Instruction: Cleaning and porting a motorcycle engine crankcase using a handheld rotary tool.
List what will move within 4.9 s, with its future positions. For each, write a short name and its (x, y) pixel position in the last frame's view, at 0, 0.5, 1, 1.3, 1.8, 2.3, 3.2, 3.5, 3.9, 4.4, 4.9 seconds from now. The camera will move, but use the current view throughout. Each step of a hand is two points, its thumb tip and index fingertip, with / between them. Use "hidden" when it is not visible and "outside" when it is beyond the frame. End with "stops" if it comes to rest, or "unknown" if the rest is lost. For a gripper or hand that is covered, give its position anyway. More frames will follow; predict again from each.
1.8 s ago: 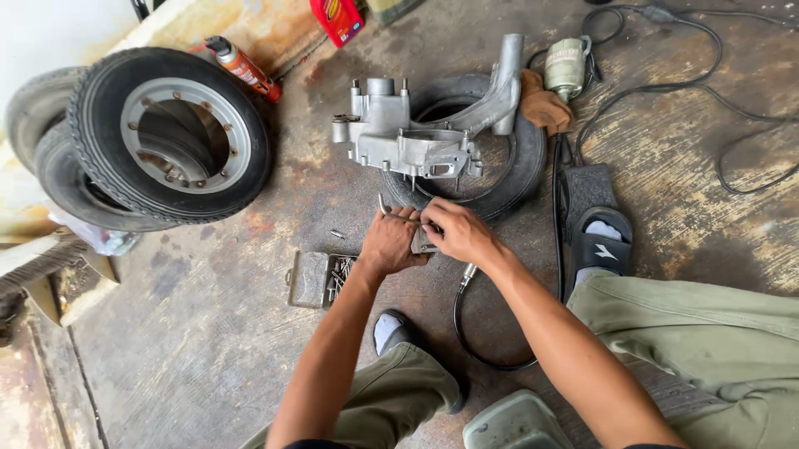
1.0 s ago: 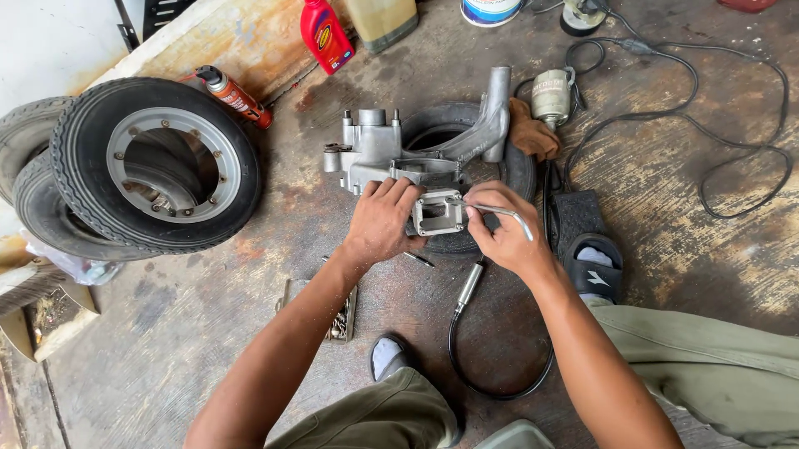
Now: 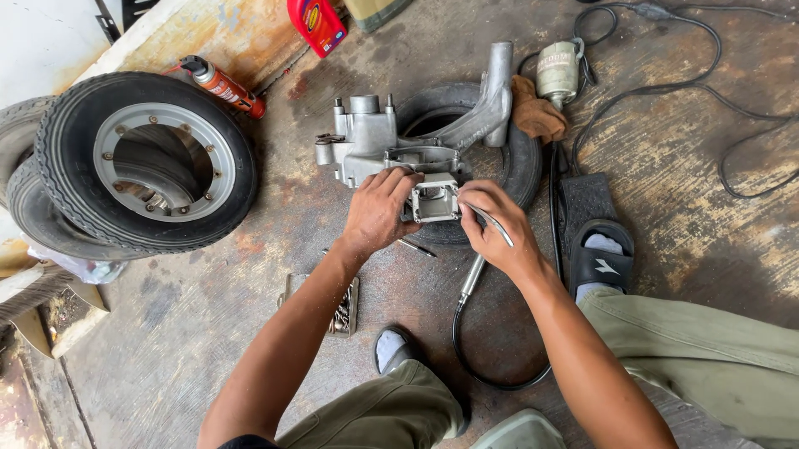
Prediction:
L-shaped steel hex key: (488, 218) (489, 218) (490, 210) (480, 216) (475, 215) (469, 212) (464, 206) (470, 202) (464, 209) (467, 189) (476, 210)
left hand: (416, 230)/(420, 179) (416, 226)/(422, 176) (417, 223)/(421, 172) (420, 222)/(423, 171) (418, 220)/(422, 172) (417, 218)/(420, 172) (419, 218)/(416, 173) (417, 215)/(416, 172) (412, 212)/(416, 171) (414, 214)/(414, 170) (419, 212)/(418, 166)
right hand: (463, 204)/(461, 201) (463, 203)/(460, 199) (470, 202)/(466, 193) (462, 201)/(457, 192) (458, 202)/(453, 193) (452, 197)/(448, 185) (481, 199)/(492, 158) (477, 205)/(501, 184) (454, 221)/(488, 218) (482, 190)/(487, 172) (486, 204)/(463, 196)

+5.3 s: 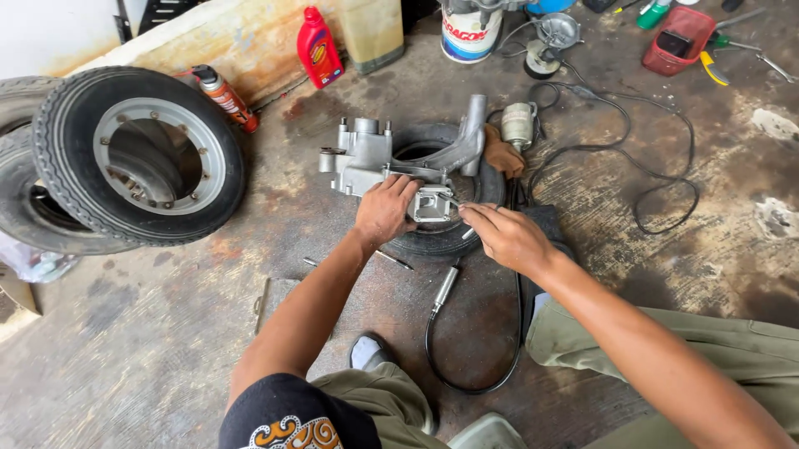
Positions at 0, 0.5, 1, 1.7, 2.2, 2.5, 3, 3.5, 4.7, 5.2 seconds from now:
right hand: (477, 219)/(460, 208) (457, 215)/(455, 213) (503, 194)/(494, 175) (470, 226)/(475, 248) (470, 240)/(462, 214) (477, 252)/(462, 203) (464, 213)/(458, 221) (472, 213)/(480, 229) (477, 205)/(475, 192) (462, 236)/(470, 214)

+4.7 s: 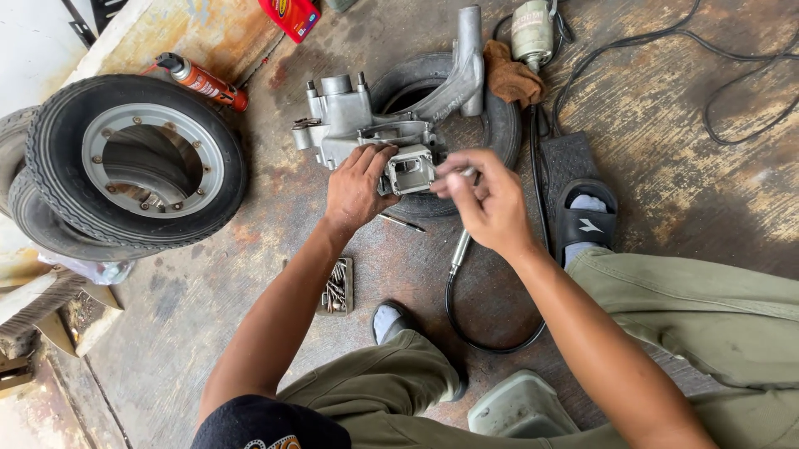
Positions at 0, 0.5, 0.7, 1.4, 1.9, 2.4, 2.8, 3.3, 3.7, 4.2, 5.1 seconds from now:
L-shaped steel hex key: (454, 176) (450, 199) (445, 199) (444, 189) (452, 198) (424, 205) (414, 222) (405, 229) (410, 223) (409, 226) (418, 217)
right hand: (453, 174)/(448, 158) (441, 214)/(446, 187) (454, 223)/(432, 193) (462, 179)/(454, 166) (451, 199)/(453, 180) (430, 205)/(428, 197) (403, 221)/(413, 206) (394, 222)/(392, 217) (395, 216)/(392, 212) (397, 252)/(395, 194) (436, 203)/(435, 176)

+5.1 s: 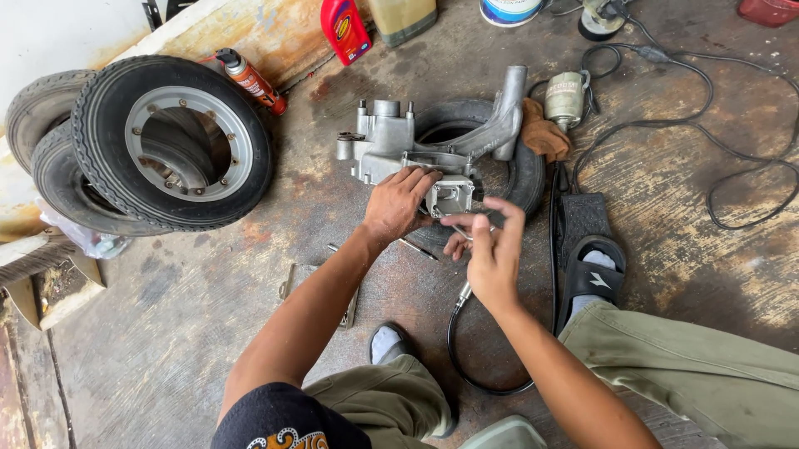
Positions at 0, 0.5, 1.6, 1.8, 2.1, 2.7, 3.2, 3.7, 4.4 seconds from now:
L-shaped steel hex key: (463, 233) (456, 234) (446, 241) (443, 243) (451, 235) (454, 248) (453, 243) stops
right hand: (483, 222)/(485, 198) (458, 236)/(468, 256) (452, 276)/(444, 252) (429, 275)/(443, 258) (474, 219)/(474, 207) (444, 252)/(467, 275) (427, 270)/(450, 251) (478, 219)/(459, 235) (449, 244)/(477, 242)

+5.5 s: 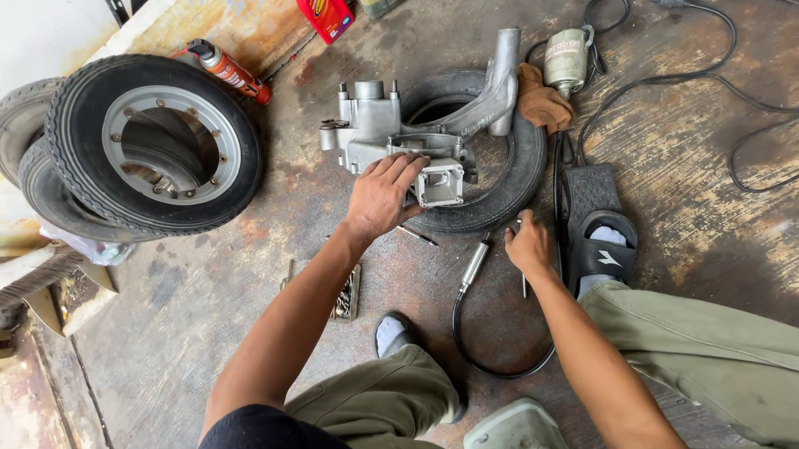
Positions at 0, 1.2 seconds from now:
L-shaped steel hex key: (522, 259) (522, 211)
right hand: (509, 232)/(520, 220) (439, 214)/(448, 166)

